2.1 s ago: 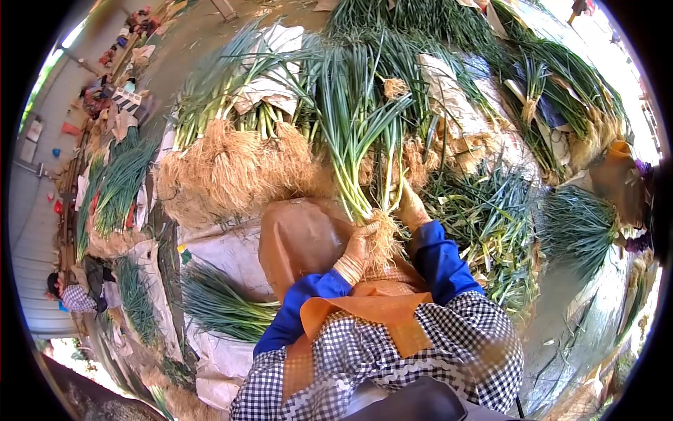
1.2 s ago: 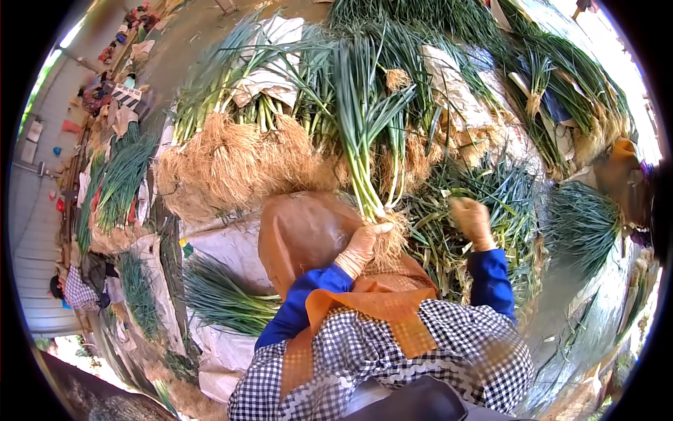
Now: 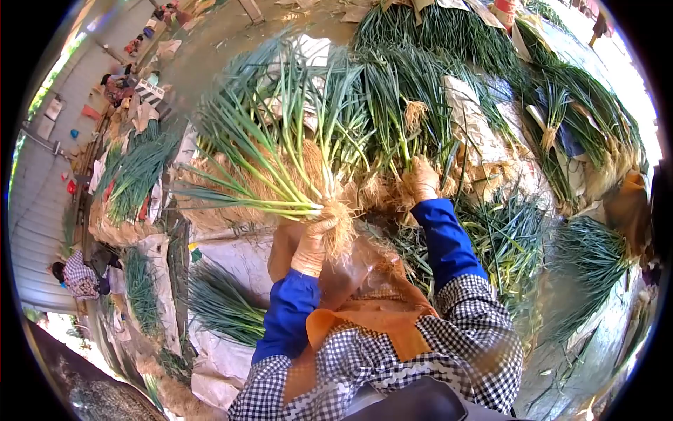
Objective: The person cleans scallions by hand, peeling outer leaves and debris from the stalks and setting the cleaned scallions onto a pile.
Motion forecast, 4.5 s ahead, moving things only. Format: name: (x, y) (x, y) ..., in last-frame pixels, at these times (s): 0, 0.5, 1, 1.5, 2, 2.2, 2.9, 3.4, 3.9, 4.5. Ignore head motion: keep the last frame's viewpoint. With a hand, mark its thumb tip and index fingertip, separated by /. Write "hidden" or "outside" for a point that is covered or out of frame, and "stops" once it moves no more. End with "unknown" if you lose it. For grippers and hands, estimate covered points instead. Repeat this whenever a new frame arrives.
bunch of scallions: (279, 168) (326, 186) (327, 187) (331, 184) (330, 183) (330, 183) (329, 182) (299, 162) (300, 173) (308, 170)
thin scallion stalk: hidden hidden hidden hidden hidden hidden hidden (405, 172) (410, 235) (403, 258)
left hand: (334, 221)/(331, 209) (381, 239)/(382, 228) (372, 235)/(374, 226) (369, 234)/(377, 227) (362, 230)/(366, 223) (362, 228)/(371, 224) (358, 226)/(368, 223) (321, 215)/(335, 197) (342, 229)/(348, 215) (354, 230)/(359, 217)
right hand: (404, 168)/(413, 160) (397, 205)/(395, 209) (421, 250)/(423, 259) (388, 180)/(390, 177) (447, 248)/(451, 253) (398, 201)/(391, 198) (384, 225)/(383, 207) (406, 205)/(410, 199) (437, 263)/(438, 262) (367, 198)/(374, 196)

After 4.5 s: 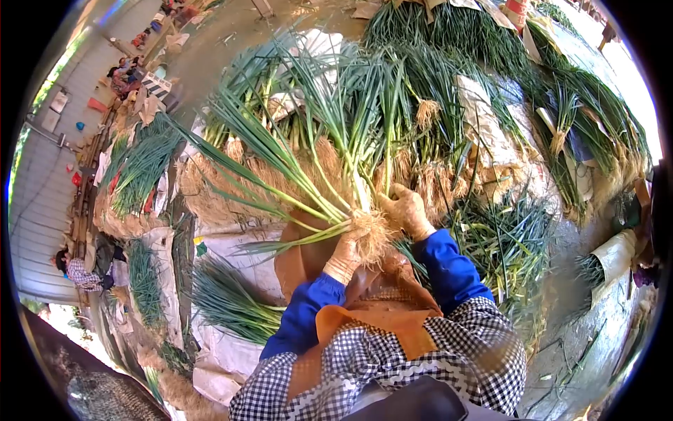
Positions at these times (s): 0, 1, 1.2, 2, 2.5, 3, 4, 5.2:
bunch of scallions: (321, 166) (329, 174) (327, 170) (331, 181) (326, 193) (294, 217) (117, 350) (220, 310)
left hand: (366, 229)/(372, 216) (348, 220)/(368, 215) (345, 224)/(369, 217) (346, 235)/(355, 225) (339, 266)/(347, 253) (295, 307)/(315, 283) (96, 330)/(97, 311) (230, 322)/(226, 306)
right hand: (380, 197)/(387, 195) (405, 204)/(394, 209) (372, 187)/(359, 188) (380, 193)/(372, 191) (366, 186)/(366, 192) (364, 252)/(344, 216) (316, 199)/(313, 192) (253, 314)/(253, 313)

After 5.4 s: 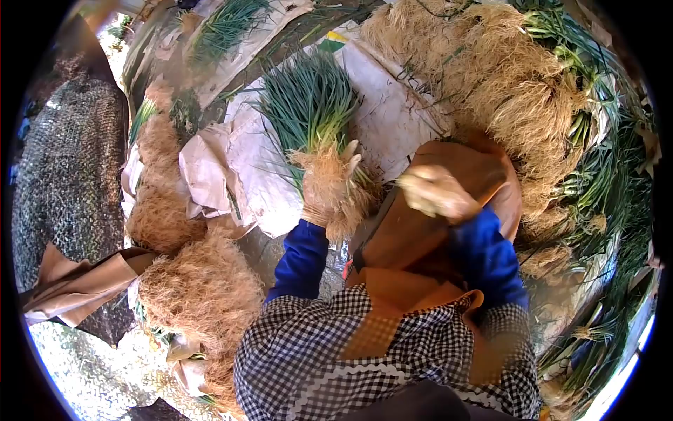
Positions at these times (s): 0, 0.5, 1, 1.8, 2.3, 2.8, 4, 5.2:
bunch of scallions: (319, 132) (305, 90) (329, 142) (341, 129) (341, 129) (341, 129) (341, 129) hidden
bunch of scallions: hidden hidden hidden hidden (584, 214) (591, 241) (568, 220) (568, 221)
left hand: (313, 155)/(335, 142) (345, 141)/(352, 127) (368, 185)/(370, 183) (280, 223)/(281, 217) (394, 174)/(393, 160) (541, 240)/(544, 227) (528, 237)/(531, 243) (524, 248)/(526, 244)
right hand: (404, 179)/(414, 195) (560, 271)/(550, 286) (419, 215)/(426, 227) (474, 299)/(479, 308) (584, 233)/(580, 237) (586, 249)/(589, 241) (540, 259)/(536, 259) (557, 241)/(553, 243)

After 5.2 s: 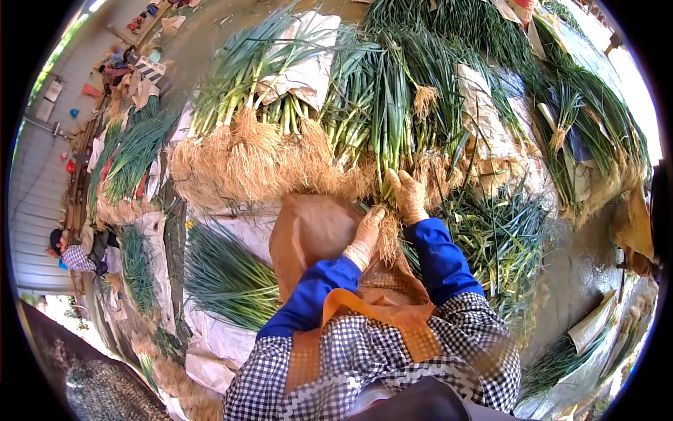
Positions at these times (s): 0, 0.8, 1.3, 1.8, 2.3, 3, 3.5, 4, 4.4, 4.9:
right hand: (389, 176)/(394, 178) (408, 190)/(420, 187) (421, 250)/(426, 248) (390, 186)/(391, 195) (422, 238)/(429, 226) (424, 224)/(428, 219) (390, 267)/(397, 265) (415, 232)/(415, 241) (392, 181)/(388, 186) (387, 158)/(390, 159)

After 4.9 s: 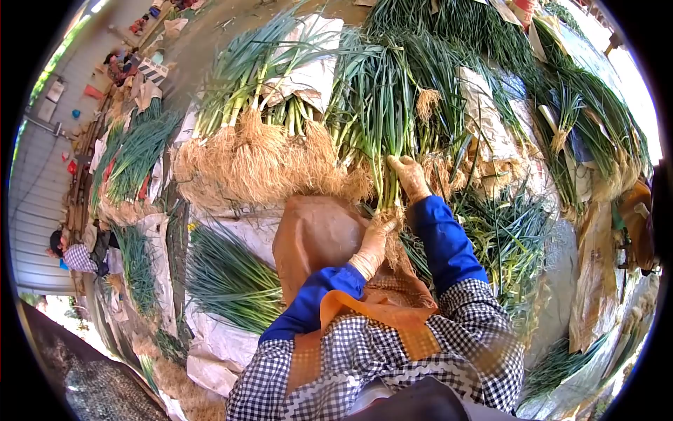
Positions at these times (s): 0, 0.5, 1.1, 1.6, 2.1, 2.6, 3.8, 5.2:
bunch of scallions: (389, 145) (384, 149) (385, 152) (382, 146) (386, 126) (380, 129) (380, 137) (383, 145)
left hand: (394, 218)/(393, 211) (385, 213)/(393, 210) (378, 212)/(392, 212) (378, 207)/(383, 214) (392, 214)/(375, 198) (379, 203)/(382, 200) (371, 201)/(379, 205) (369, 203)/(381, 204)
right hand: (390, 160)/(393, 161) (396, 167)/(395, 176) (385, 194)/(387, 202) (397, 182)/(393, 185) (391, 170)/(386, 162) (390, 175)/(387, 182) (376, 163)/(382, 158) (396, 193)/(395, 194)

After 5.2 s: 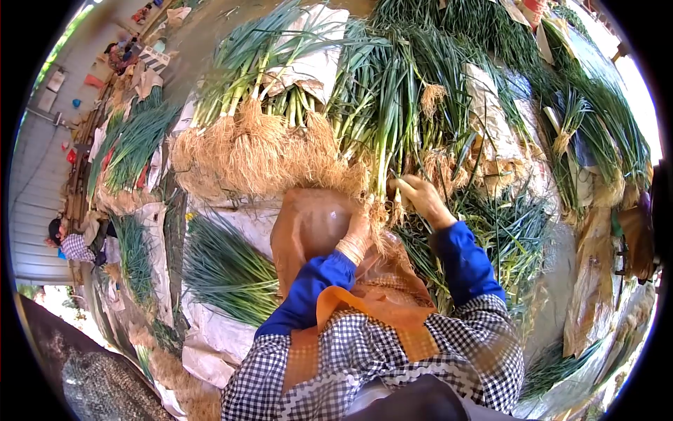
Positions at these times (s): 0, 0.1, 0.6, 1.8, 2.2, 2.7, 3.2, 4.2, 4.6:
bunch of scallions: (386, 139) (385, 136) (387, 139) (379, 137) (386, 135) (384, 138) (392, 136) (363, 137) (380, 147)
left hand: (369, 198)/(382, 200) (368, 197)/(379, 200) (374, 204)/(379, 203) (361, 196)/(382, 201) (370, 198)/(376, 198) (368, 194)/(378, 196) (381, 202)/(383, 197) (375, 201)/(378, 201) (397, 224)/(395, 217)
right hand: (398, 189)/(396, 189) (379, 177)/(379, 178) (390, 246)/(385, 240) (381, 178)/(378, 176) (385, 184)/(381, 179) (407, 250)/(410, 246) (388, 209)/(391, 202) (404, 206)/(393, 201) (397, 187)/(398, 185)

